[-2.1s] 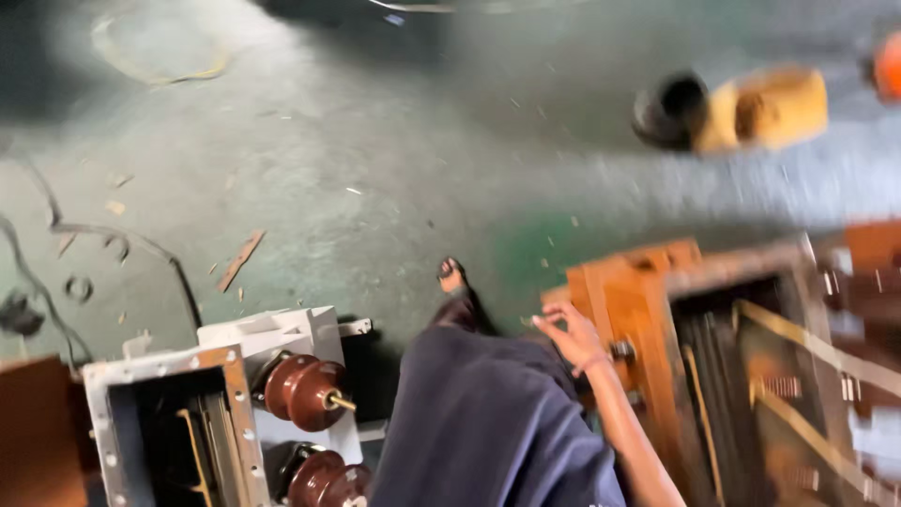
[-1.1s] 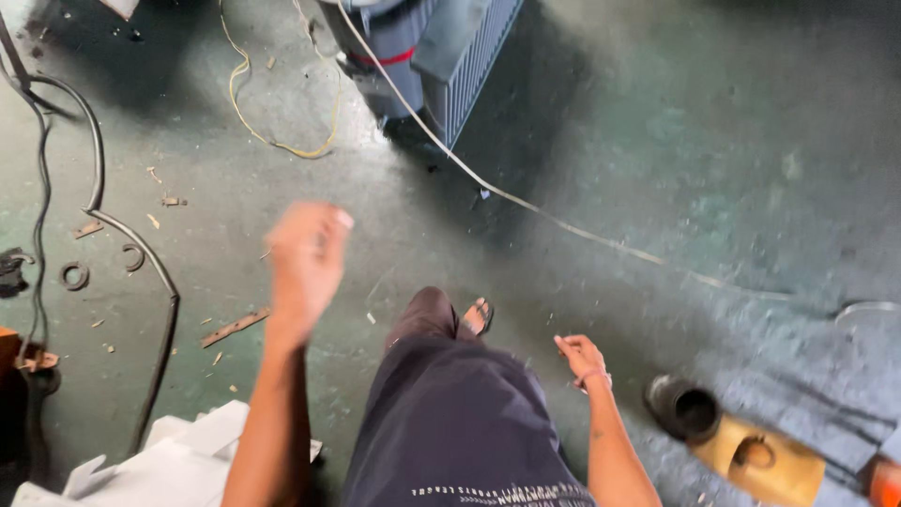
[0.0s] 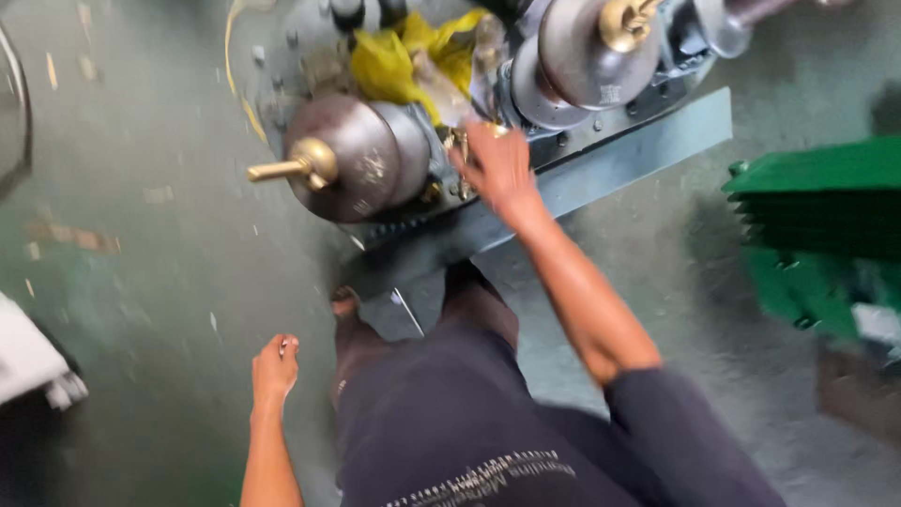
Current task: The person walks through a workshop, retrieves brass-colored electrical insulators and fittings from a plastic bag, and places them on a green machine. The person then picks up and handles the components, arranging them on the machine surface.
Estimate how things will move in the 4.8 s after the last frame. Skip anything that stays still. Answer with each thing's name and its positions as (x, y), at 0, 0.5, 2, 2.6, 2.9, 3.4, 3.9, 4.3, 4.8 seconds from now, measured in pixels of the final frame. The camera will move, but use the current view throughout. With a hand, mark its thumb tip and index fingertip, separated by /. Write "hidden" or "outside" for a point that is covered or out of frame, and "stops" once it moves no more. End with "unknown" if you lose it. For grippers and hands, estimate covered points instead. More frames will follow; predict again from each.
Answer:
clear plastic pouch: hidden (475, 51) hidden (437, 7) (437, 7) outside outside (317, 137) (112, 89)
yellow plastic bag: (408, 63) (408, 63) (408, 63) (325, 37) (318, 30) (290, 18) stops
left hand: (297, 332)/(298, 338) (407, 389)/(405, 385) (463, 388)/(455, 382) (452, 378)/(445, 373) (443, 377)/(438, 372) (438, 379)/(431, 374) (382, 335)/(376, 324) (296, 164)/(253, 140) (67, 88)/(99, 105)
right hand: (450, 154)/(469, 140) (426, 99)/(434, 75) outside (394, 99)/(391, 33) (399, 98)/(362, 47) outside outside (284, 71)/(269, 28) (19, 25)/(118, 39)

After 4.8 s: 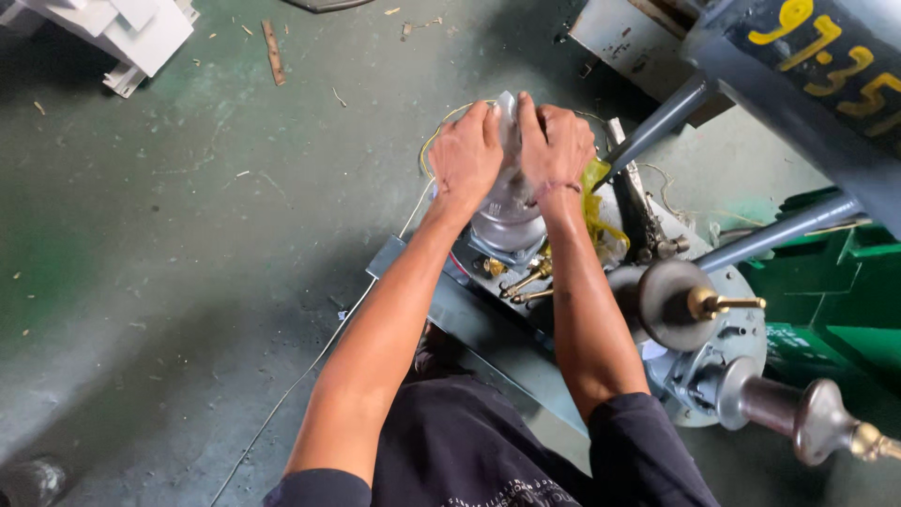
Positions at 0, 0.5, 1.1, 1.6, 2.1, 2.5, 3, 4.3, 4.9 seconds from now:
clear plastic pouch: (508, 141) (507, 152) (506, 150) (495, 139) (469, 272) (342, 356) (198, 453) (165, 341) (177, 337)
left hand: (497, 120)/(488, 132) (498, 115)/(486, 127) (491, 121)/(483, 124) (485, 123)/(476, 133) (466, 247)/(463, 247) (318, 355)/(314, 359) (175, 451)/(181, 450) (155, 347)/(170, 346) (144, 335)/(170, 333)
right hand: (527, 100)/(532, 135) (517, 105)/(530, 123) (526, 112)/(538, 128) (516, 92)/(517, 118) (477, 220)/(492, 222) (366, 314)/(366, 337) (215, 408)/(222, 392) (162, 299)/(209, 332) (185, 256)/(211, 296)

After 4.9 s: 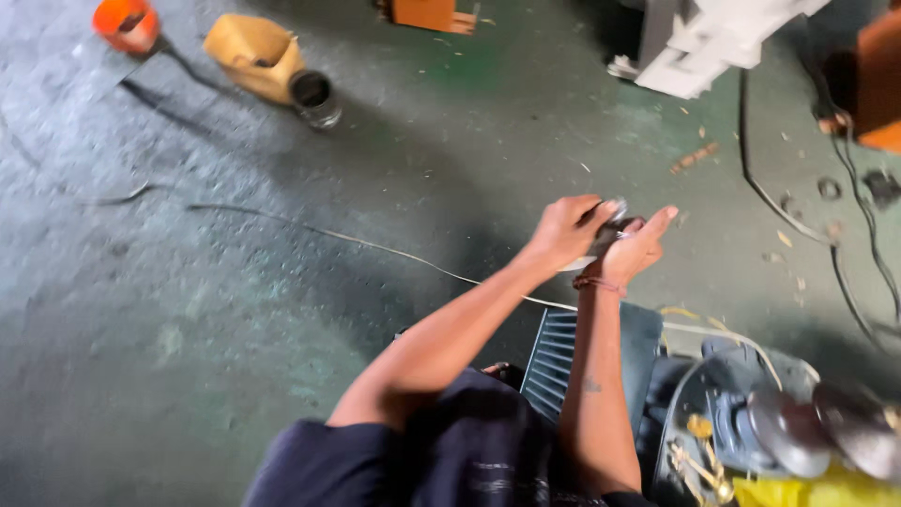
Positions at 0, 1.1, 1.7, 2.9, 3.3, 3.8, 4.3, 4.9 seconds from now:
clear plastic pouch: (608, 228) (630, 285) (607, 274) (572, 296) (572, 314) (581, 308) (575, 302) (580, 309)
brass stud fitting: hidden (627, 310) (611, 299) (570, 319) (565, 319) (558, 318) (538, 306) (535, 303)
left hand: (609, 208)/(598, 219) (640, 257)/(650, 244) (610, 243)/(615, 234) (569, 309)/(583, 289) (567, 322)/(574, 315) (602, 313)/(593, 303) (621, 304)/(610, 300) (642, 311)/(642, 302)
right hand: (671, 214)/(630, 236) (595, 317)/(606, 302) (590, 312)/(592, 303) (570, 322)/(557, 301) (572, 342)/(589, 315) (587, 330)/(607, 303) (592, 320)/(595, 300) (590, 316)/(591, 306)

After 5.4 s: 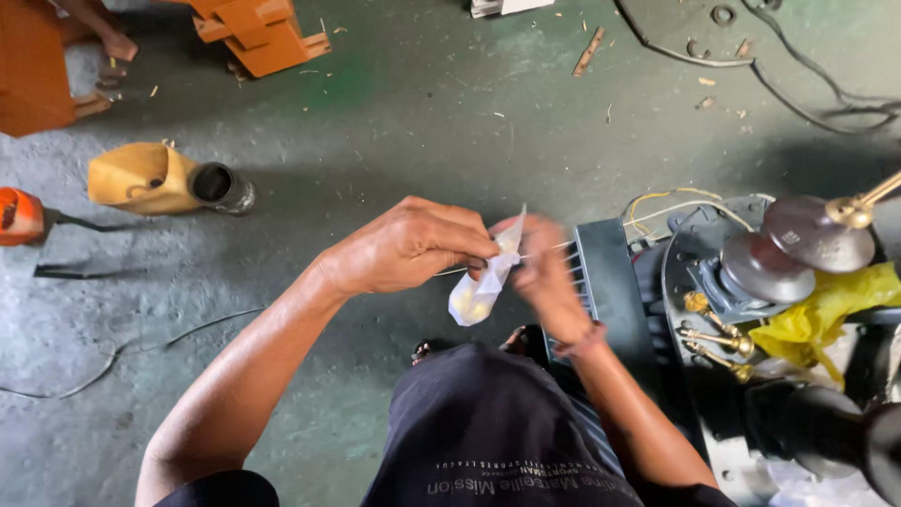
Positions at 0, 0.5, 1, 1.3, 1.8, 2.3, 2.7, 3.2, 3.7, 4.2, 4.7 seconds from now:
clear plastic pouch: (487, 275) (499, 282) (496, 266) (506, 278) (506, 307) (516, 316) (516, 301) (525, 301) (528, 313) (465, 330) (474, 341)
brass stud fitting: (480, 293) (506, 289) (504, 282) (516, 284) (512, 314) (510, 313) (513, 302) (526, 304) (510, 300) (420, 273) (469, 299)
left hand: (475, 259)/(497, 252) (478, 258)/(472, 261) (490, 251)/(493, 237) (488, 258)/(496, 244) (485, 292)/(495, 276) (519, 295)/(523, 283) (504, 293)/(510, 271) (511, 290)/(503, 280) (500, 292)/(513, 301) (389, 228)/(420, 251) (470, 219)/(477, 239)
right hand: (503, 276)/(500, 249) (498, 284)/(510, 286) (511, 272)/(504, 280) (514, 284)/(513, 280) (510, 300)/(513, 306) (523, 303)/(503, 308) (529, 291)/(524, 306) (569, 294)/(537, 298) (565, 304)/(548, 317) (514, 341)/(523, 367) (450, 354)/(450, 353)

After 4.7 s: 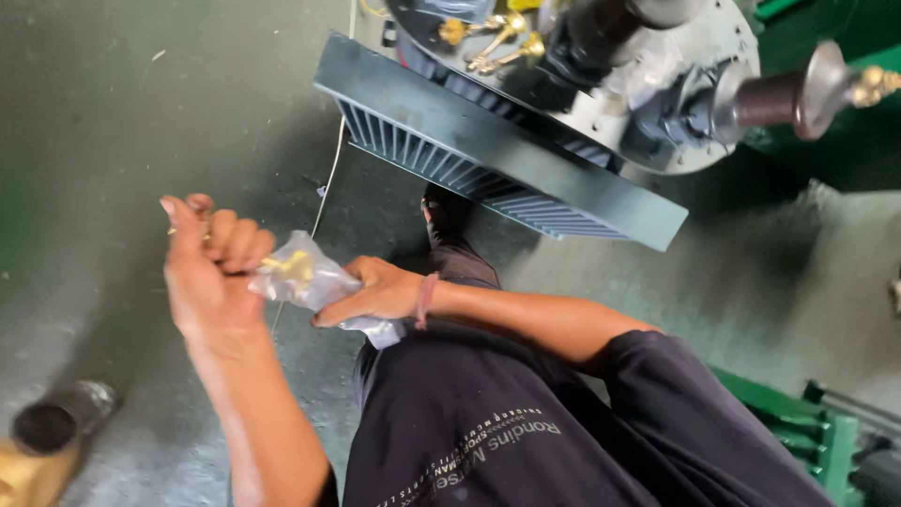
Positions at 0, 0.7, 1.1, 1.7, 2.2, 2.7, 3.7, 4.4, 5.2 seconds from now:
clear plastic pouch: (324, 286) (364, 84) (292, 54) (492, 151) (655, 84) outside stops
brass stud fitting: (279, 263) (291, 53) (253, 73) (120, 324) (330, 222) (495, 32) hidden hidden (508, 27)
clear plastic pouch with brass fitting: (557, 8) (557, 8) (557, 8) (557, 8) (557, 8) (557, 8) (557, 8) (562, 2) outside
left hand: (168, 212)/(207, 216) outside outside (38, 271)/(39, 268) (341, 203)/(329, 190) (502, 68)/(511, 42) (525, 17)/(528, 4) outside outside
right hand: (313, 323)/(326, 313) (413, 146)/(379, 133) outside/(325, 44) (459, 183)/(476, 165) (650, 118)/(659, 75) (675, 103)/(700, 69) (693, 9)/(709, 9) (565, 20)/outside outside

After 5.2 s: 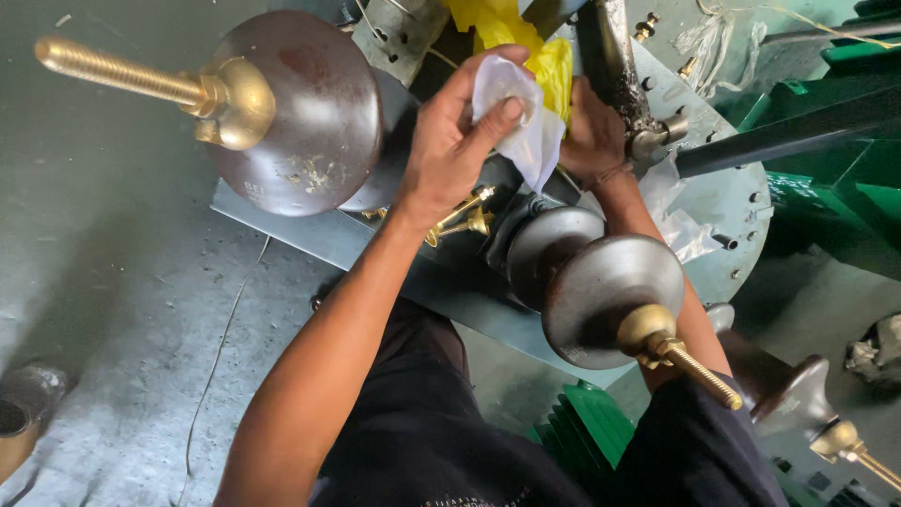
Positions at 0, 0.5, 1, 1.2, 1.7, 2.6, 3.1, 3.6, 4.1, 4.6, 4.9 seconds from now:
clear plastic pouch with brass fitting: (517, 120) (379, 317) (318, 390) (302, 404) outside (224, 481) (184, 97) (262, 127) (312, 153) (340, 329) (314, 364)
left hand: (517, 109)/(517, 59) (351, 279)/(372, 255) (249, 366)/(256, 362) (154, 490)/(188, 469) outside (207, 469)/(182, 444) outside outside outside (274, 283)/(269, 275) (268, 302)/(271, 280)
right hand: (540, 123)/(564, 91) (604, 169)/(648, 140) (436, 386)/(399, 362) (368, 365)/(362, 346) outside/(140, 447) (226, 409)/(232, 367) outside outside outside (367, 238)/(359, 239) (317, 328)/(309, 308)

